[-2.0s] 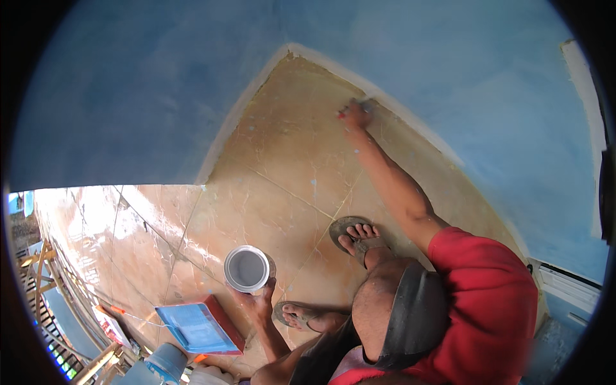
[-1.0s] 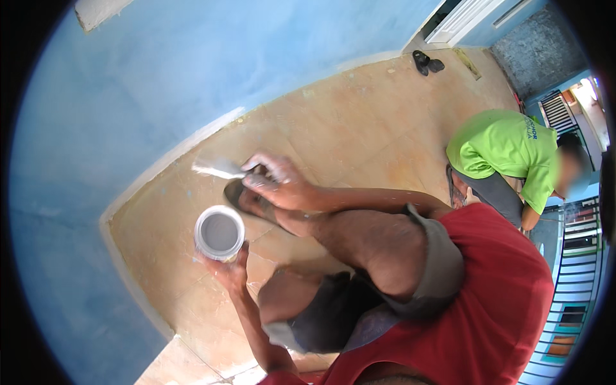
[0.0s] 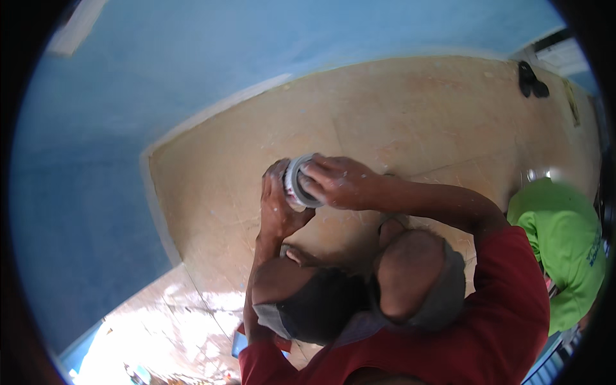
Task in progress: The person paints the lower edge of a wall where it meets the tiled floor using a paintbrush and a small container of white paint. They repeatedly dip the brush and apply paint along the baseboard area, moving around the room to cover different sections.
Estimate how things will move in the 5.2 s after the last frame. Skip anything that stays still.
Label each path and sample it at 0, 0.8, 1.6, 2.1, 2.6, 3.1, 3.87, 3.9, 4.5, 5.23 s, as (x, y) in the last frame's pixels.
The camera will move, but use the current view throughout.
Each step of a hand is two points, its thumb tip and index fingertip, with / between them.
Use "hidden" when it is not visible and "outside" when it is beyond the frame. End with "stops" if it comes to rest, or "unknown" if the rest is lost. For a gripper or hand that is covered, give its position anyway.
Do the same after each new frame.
small white paint can: (301, 182) (354, 183) (347, 185) (345, 177) (345, 177) (340, 173) (314, 167) (311, 167) (282, 175) (286, 175)
paintbrush: (306, 181) (370, 187) (360, 196) (359, 170) (365, 174) (362, 181) (374, 168) (378, 161) (426, 87) (398, 85)
left hand: (308, 201)/(288, 162) (350, 202)/(346, 160) (345, 203)/(340, 164) (350, 197)/(330, 156) (347, 196)/(339, 158) (340, 193)/(336, 159) (320, 185)/(297, 150) (318, 185)/(294, 151) (297, 194)/(264, 165) (301, 193)/(269, 165)
right hand: (322, 191)/(314, 181) (374, 189)/(364, 176) (359, 202)/(354, 189) (368, 182)/(368, 170) (369, 192)/(364, 176) (368, 185)/(367, 177) (398, 186)/(391, 177) (400, 183)/(393, 173) (422, 96)/(425, 95) (398, 93)/(397, 93)

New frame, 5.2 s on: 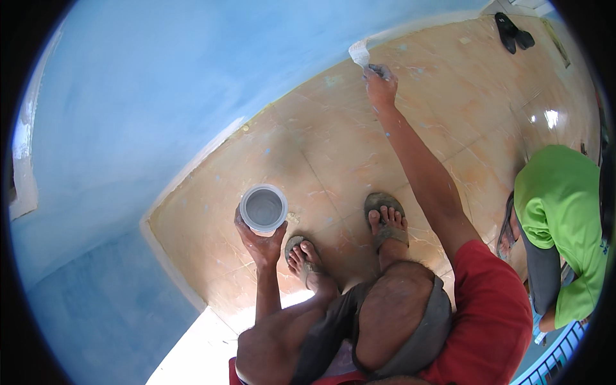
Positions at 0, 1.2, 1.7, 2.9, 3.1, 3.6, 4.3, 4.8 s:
small white paint can: (264, 209) (267, 212) (263, 215) (247, 233) (250, 232) (252, 218) (257, 213) (254, 218)
paintbrush: (363, 59) (295, 99) (274, 116) (214, 174) (233, 148) (306, 89) (387, 47) (282, 106)
left hand: (284, 222)/(243, 205) (284, 226)/(245, 211) (282, 228)/(241, 214) (268, 241)/(227, 234) (270, 239)/(229, 232) (274, 229)/(233, 218) (281, 226)/(238, 211) (277, 229)/(237, 216)
right hand: (365, 69)/(365, 68) (298, 109)/(300, 107) (275, 126)/(277, 125) (223, 175)/(226, 170) (240, 151)/(244, 148) (313, 95)/(313, 92) (385, 57)/(388, 59) (278, 115)/(282, 118)

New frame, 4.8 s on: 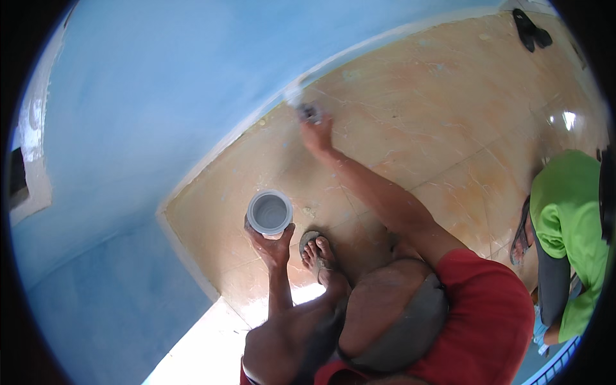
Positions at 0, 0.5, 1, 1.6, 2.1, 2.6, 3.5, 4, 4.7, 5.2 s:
small white paint can: (269, 213) (263, 214) (268, 208) (262, 210) (266, 206) (266, 212) (264, 209) (263, 204) (270, 202) (312, 186)
paintbrush: (299, 102) (340, 75) (401, 48) (395, 53) (339, 82) (453, 39) (455, 36) (397, 54) (298, 114) (322, 192)
left hand: (292, 225)/(252, 210) (286, 225)/(245, 213) (291, 219)/(249, 204) (285, 221)/(244, 209) (289, 218)/(248, 203) (290, 223)/(248, 210) (288, 220)/(246, 205) (289, 217)/(244, 202) (292, 214)/(246, 198) (320, 204)/(285, 174)
right hand: (296, 111)/(299, 114) (349, 84)/(349, 81) (395, 56)/(399, 59) (398, 60)/(398, 60) (342, 91)/(345, 93) (445, 45)/(444, 48) (452, 44)/(449, 44) (401, 63)/(401, 64) (312, 127)/(311, 121) (343, 202)/(331, 189)

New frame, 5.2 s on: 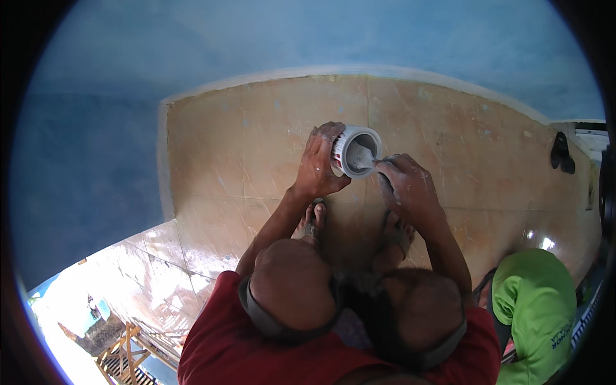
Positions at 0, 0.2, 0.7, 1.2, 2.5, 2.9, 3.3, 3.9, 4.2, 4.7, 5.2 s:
small white paint can: (354, 152) (358, 161) (367, 157) (358, 151) (311, 148) (293, 149) (299, 152) (285, 150) stops
paintbrush: (369, 160) (374, 167) (385, 163) (382, 158) (437, 96) (342, 86) (467, 110) (339, 84) (446, 100) (351, 88) (425, 98)
left hand: (347, 173)/(341, 127) (354, 182)/(353, 141) (363, 175)/(359, 136) (357, 171)/(347, 133) (320, 171)/(289, 134) (308, 172)/(273, 137) (311, 174)/(278, 140) (304, 172)/(267, 139) stops
right hand: (382, 178)/(378, 162) (375, 176)/(374, 165) (378, 159)/(380, 152) (388, 160)/(386, 152) (432, 99)/(430, 103) (349, 94)/(351, 101) (454, 107)/(453, 112) (339, 92)/(343, 97) (439, 105)/(438, 110) (345, 95)/(347, 101) (424, 101)/(424, 106)

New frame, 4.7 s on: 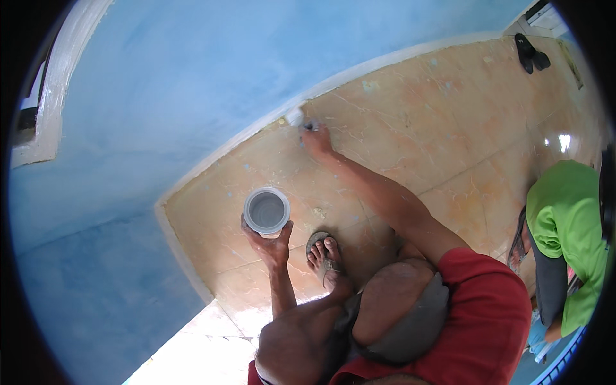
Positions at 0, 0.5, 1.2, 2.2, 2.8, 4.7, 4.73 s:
small white paint can: (267, 211) (265, 212) (273, 205) (317, 188) (318, 181) (274, 200) (274, 198)
paintbrush: (300, 120) (368, 89) (286, 136) (347, 189) (379, 125) (361, 99) (362, 94)
left hand: (290, 223)/(247, 210) (290, 222)/(248, 211) (290, 218)/(245, 204) (329, 206)/(317, 180) (332, 205)/(290, 172) (294, 211)/(253, 194) (293, 211)/(252, 194)
right hand: (298, 130)/(303, 133) (369, 93)/(371, 98) (307, 143)/(308, 139) (356, 196)/(345, 185) (417, 143)/(419, 117) (368, 117)/(365, 112) (367, 110)/(365, 105)

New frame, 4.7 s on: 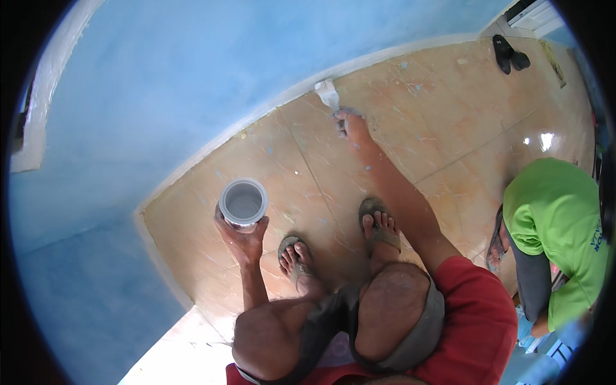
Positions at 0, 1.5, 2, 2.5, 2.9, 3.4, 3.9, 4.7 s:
small white paint can: (244, 204) (230, 210) (238, 202) (229, 212) (240, 213) (238, 213) (250, 204) (247, 190)
paintbrush: (331, 99) (435, 65) (337, 90) (293, 111) (411, 70) (267, 134) (264, 173) (299, 198)
left hand: (262, 216)/(222, 201) (253, 221)/(212, 208) (261, 217)/(219, 199) (254, 225)/(210, 211) (262, 226)/(221, 213) (255, 224)/(210, 213) (262, 218)/(221, 197) (267, 201)/(236, 181)
right hand: (337, 114)/(334, 110) (431, 72)/(430, 70) (331, 100)/(334, 99) (303, 119)/(307, 121) (404, 79)/(405, 78) (282, 142)/(282, 134) (295, 175)/(283, 165) (313, 193)/(317, 191)

